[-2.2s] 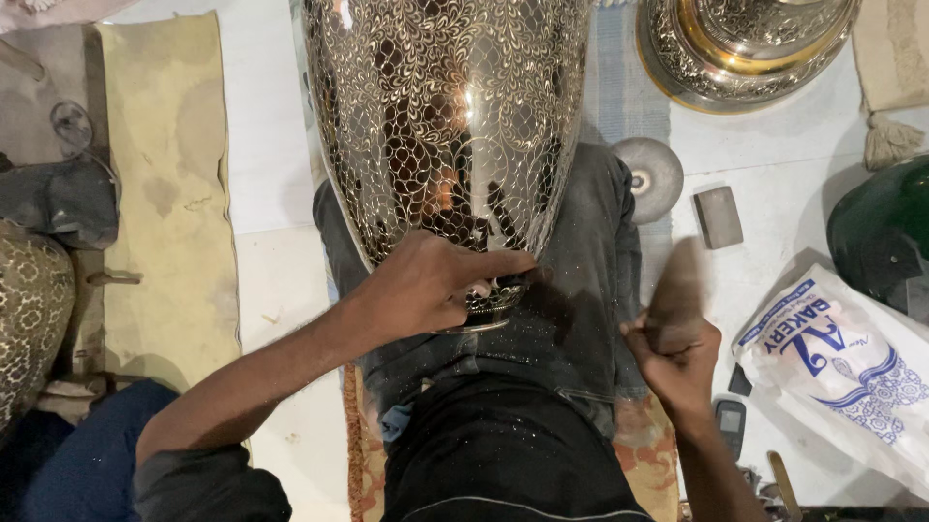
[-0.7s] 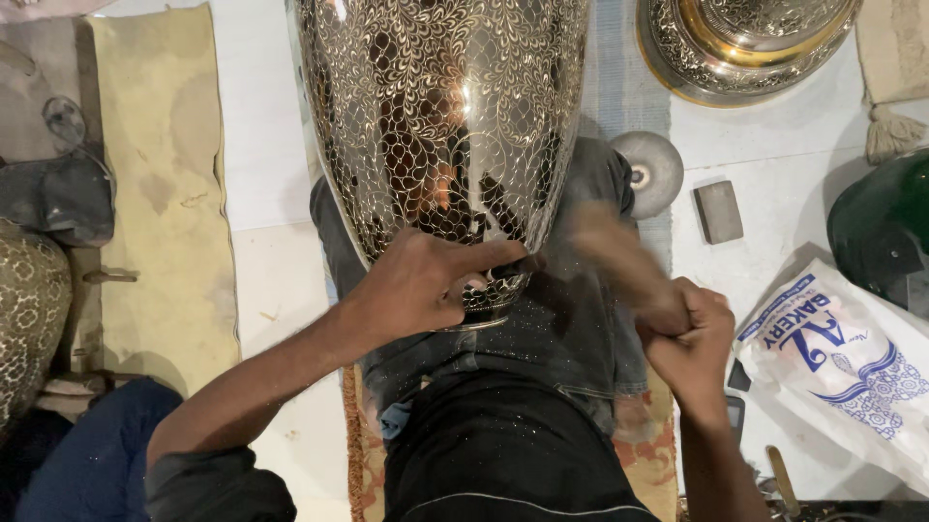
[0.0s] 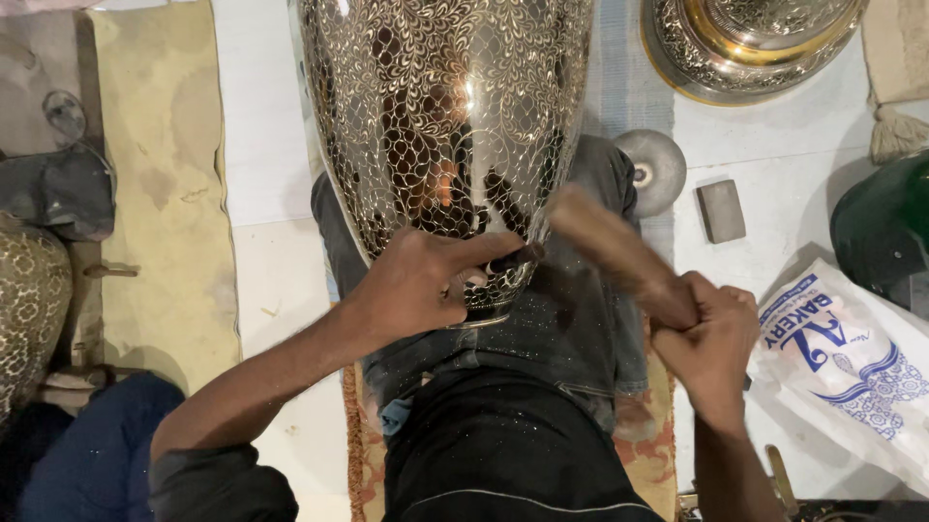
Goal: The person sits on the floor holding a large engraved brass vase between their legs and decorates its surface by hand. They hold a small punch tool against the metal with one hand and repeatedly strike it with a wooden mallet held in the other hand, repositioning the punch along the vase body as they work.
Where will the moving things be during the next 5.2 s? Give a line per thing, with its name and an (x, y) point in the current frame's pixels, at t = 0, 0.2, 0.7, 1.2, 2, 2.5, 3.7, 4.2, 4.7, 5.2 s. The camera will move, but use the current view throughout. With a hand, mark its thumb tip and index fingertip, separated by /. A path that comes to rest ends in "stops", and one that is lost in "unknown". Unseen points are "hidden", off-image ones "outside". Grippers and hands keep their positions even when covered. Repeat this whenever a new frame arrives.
wooden mallet stick: (627, 261) (616, 269) (618, 267) (622, 265) (628, 268) (625, 268) (653, 262) (712, 239) (636, 271) (607, 273)
small metal punch: (514, 260) (513, 260) (512, 261) (515, 265) (515, 264) (513, 265) (512, 260) (518, 260) (442, 220) (445, 245)
left hand: (464, 289)/(510, 238) (464, 292)/(510, 236) (461, 294)/(511, 235) (456, 284)/(515, 240) (456, 287)/(517, 239) (461, 289)/(517, 239) (459, 290)/(515, 233) (458, 292)/(514, 233) (450, 242)/(446, 198) (461, 263)/(446, 227)
right hand: (654, 323)/(663, 308) (652, 323)/(663, 314) (647, 326)/(656, 311) (646, 317)/(654, 302) (653, 326)/(665, 311) (646, 321)/(655, 310) (635, 306)/(648, 322) (632, 290)/(645, 295) (586, 324)/(604, 317) (564, 344)/(585, 324)

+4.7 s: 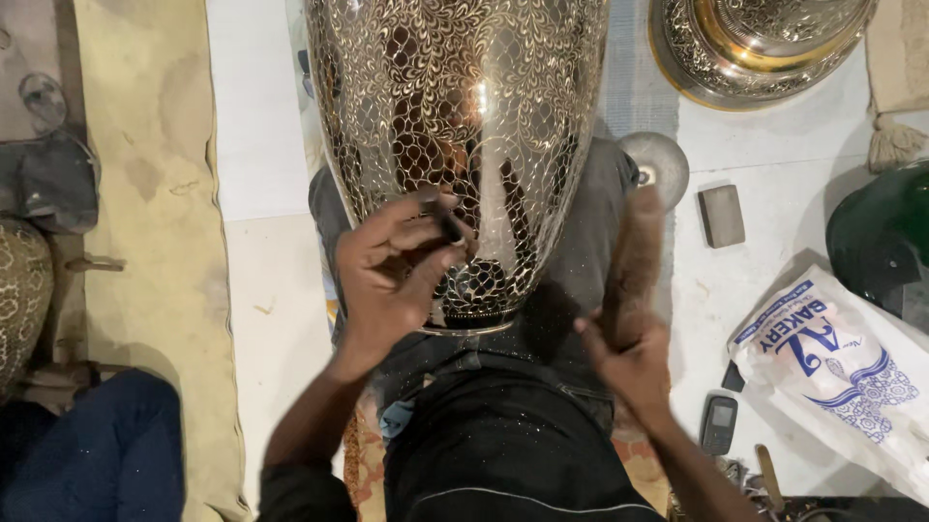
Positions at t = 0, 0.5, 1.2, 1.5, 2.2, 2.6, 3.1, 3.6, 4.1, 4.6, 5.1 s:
wooden mallet stick: (634, 273) (605, 273) (479, 233) (424, 264) (428, 281) (315, 288) (318, 258) (415, 268) (377, 271) (332, 249) (331, 252)
small metal punch: (447, 223) (448, 247) (432, 283) hidden hidden hidden hidden hidden hidden hidden hidden
left hand: (455, 245)/(453, 201) (463, 266)/(449, 229) (448, 275)/(436, 259) (436, 280)/(429, 273) (456, 294)/(437, 267) (458, 293)/(441, 267) (444, 296)/(444, 305) (441, 295)/(444, 303) (451, 299)/(453, 294) (455, 299)/(453, 298) (451, 300)/(451, 312)
right hand: (584, 325)/(601, 318) (561, 344)/(582, 324) (559, 319)/(567, 276) (578, 328)/(551, 256) (540, 297)/(545, 255) (537, 323)/(526, 264) (540, 317)/(527, 248) (562, 288)/(555, 247) (574, 310)/(562, 263) (557, 314)/(541, 245) (540, 308)/(535, 246)

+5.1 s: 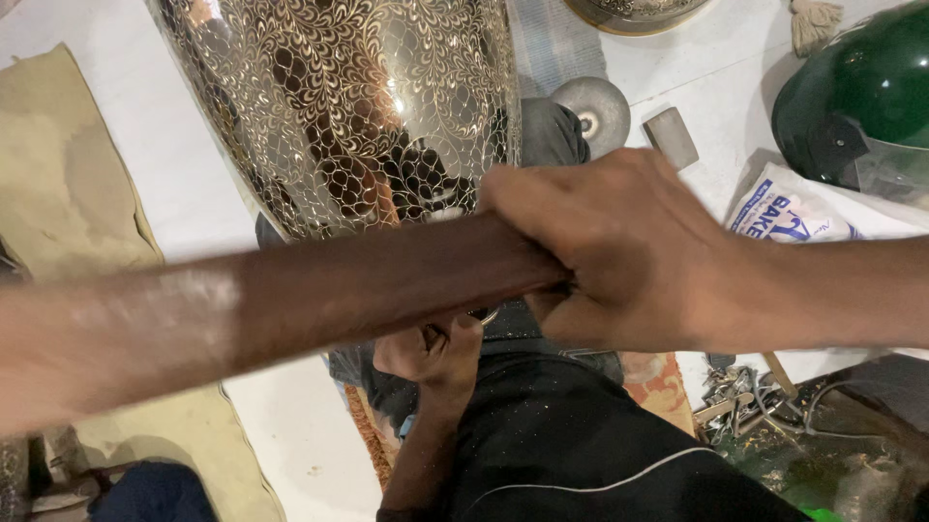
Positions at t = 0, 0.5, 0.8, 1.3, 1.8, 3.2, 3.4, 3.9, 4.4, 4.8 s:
wooden mallet stick: (298, 302) (368, 296) (373, 267) (459, 150) (428, 250) (384, 194) (394, 195) (351, 266) (305, 281) (377, 279)
small metal punch: hidden hidden hidden (436, 261) hidden (388, 268) (406, 277) hidden hidden hidden
left hand: (437, 303)/(440, 314) (426, 300)/(432, 304) (415, 278)/(403, 278) (422, 274)/(418, 235) (416, 287)/(424, 258) (400, 280)/(365, 248) (411, 277)/(403, 253) (409, 288)/(396, 278) (407, 283)/(401, 278) (400, 287)/(390, 276)
right hand: (524, 291)/(502, 232) (564, 278)/(526, 225) (573, 266)/(539, 229) (545, 264)/(545, 204) (613, 250)/(584, 214) (576, 259)/(539, 207) (573, 260)/(533, 201) (589, 259)/(541, 214) (538, 278)/(492, 207) (557, 286)/(529, 219)

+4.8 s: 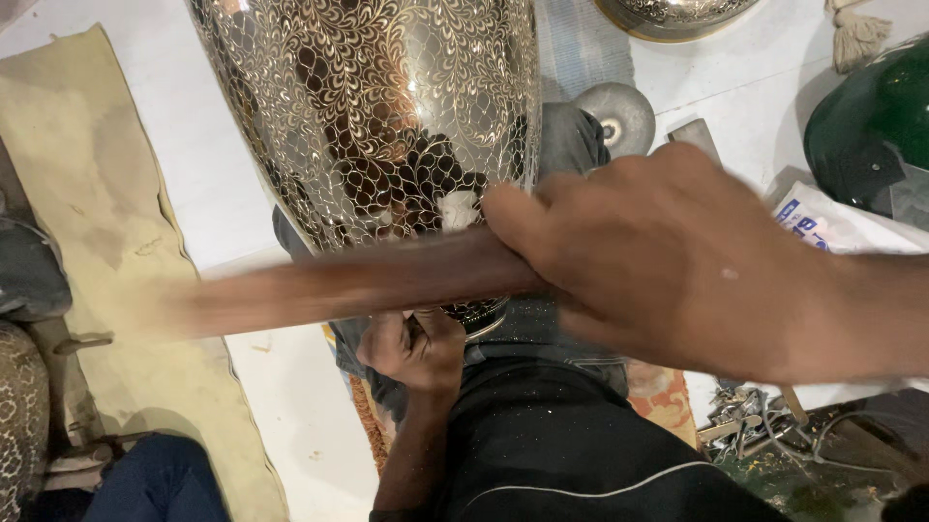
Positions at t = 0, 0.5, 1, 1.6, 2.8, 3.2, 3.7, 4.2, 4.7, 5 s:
wooden mallet stick: (385, 280) (369, 267) (317, 258) (362, 255) (406, 244) (337, 125) (377, 110) (476, 106) (435, 167) (423, 192)
small metal punch: hidden hidden hidden hidden hidden (458, 258) (459, 257) (458, 256) (437, 268) (466, 268)
left hand: (408, 286)/(400, 274) (416, 285)/(412, 271) (415, 290)/(417, 263) (421, 285)/(422, 256) (425, 292)/(443, 257) (432, 303)/(440, 256) (431, 303)/(442, 249) (426, 295)/(441, 242) (428, 292)/(425, 246) (431, 298)/(446, 246)
right hand: (565, 299)/(541, 230) (562, 273)/(539, 226) (567, 263)/(543, 226) (570, 270)/(549, 216) (593, 254)/(584, 221) (602, 264)/(586, 209) (606, 262)/(606, 205) (591, 241)/(591, 190) (589, 257)/(567, 204) (588, 251)/(560, 187)

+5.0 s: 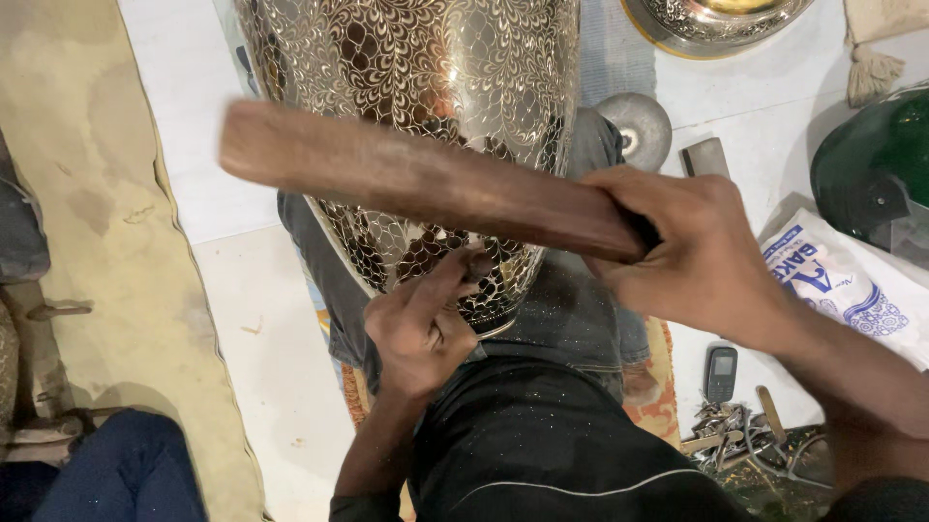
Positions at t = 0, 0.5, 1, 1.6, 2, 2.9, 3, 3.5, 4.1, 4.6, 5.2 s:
wooden mallet stick: (443, 184) (433, 239) (446, 239) (434, 228) (456, 211) (583, 212) (529, 192) (356, 205) (440, 249) (376, 222) (440, 252)
small metal punch: (478, 265) hidden hidden hidden hidden (441, 270) (444, 274) hidden hidden hidden hidden
left hand: (438, 293)/(461, 242) (436, 295)/(457, 241) (437, 292)/(462, 244) (450, 294)/(467, 239) (457, 312)/(477, 242) (447, 266)/(433, 237) (445, 264)/(437, 243) (444, 302)/(422, 279) (423, 286)/(427, 287) (428, 275)/(433, 252) (433, 276)/(446, 263)
right hand: (604, 259)/(583, 192) (626, 280)/(618, 240) (631, 278)/(630, 244) (617, 276)/(609, 240) (624, 287)/(630, 245) (569, 295)/(597, 280) (575, 290)/(585, 255) (631, 315)/(602, 246) (600, 283)/(607, 231) (638, 301)/(621, 229) (642, 296)/(630, 246)

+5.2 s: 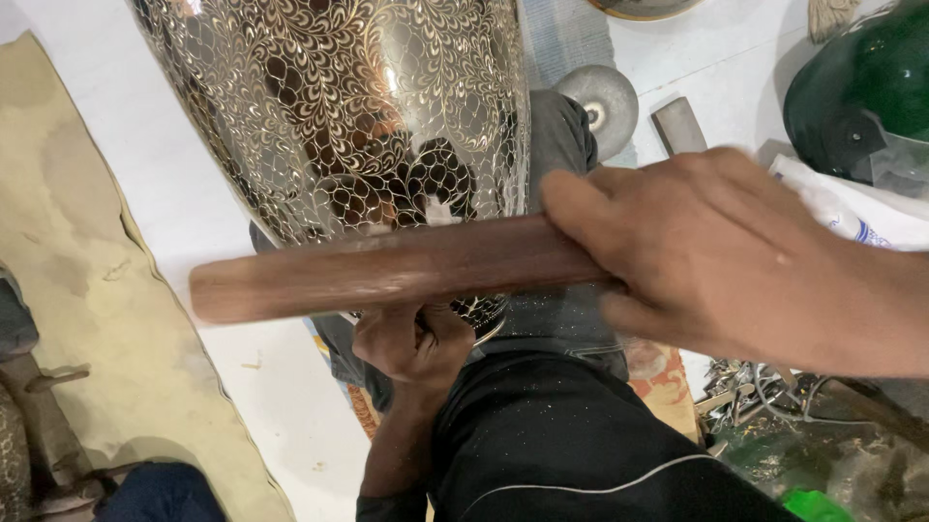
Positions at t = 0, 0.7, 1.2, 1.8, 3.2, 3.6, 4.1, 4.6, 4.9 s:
wooden mallet stick: (421, 265) (416, 225) (335, 242) (319, 289) (367, 239) (371, 340) (361, 320) (371, 299) (301, 315)
small metal punch: hidden (409, 271) hidden hidden (404, 298) hidden hidden hidden hidden
left hand: (421, 287)/(431, 273) (411, 274)/(411, 257) (424, 284)/(425, 261) (412, 289)/(420, 304) (418, 273)/(393, 281) (452, 313)/(395, 268) (443, 282)/(397, 261) (437, 286)/(410, 266) (427, 296)/(412, 279)
right hand: (630, 277)/(611, 230) (633, 262)/(618, 206) (623, 267)/(557, 183) (563, 279)/(510, 207) (592, 254)/(536, 180) (550, 289)/(514, 251) (521, 276)/(480, 202) (549, 275)/(527, 225) (528, 287)/(520, 231)

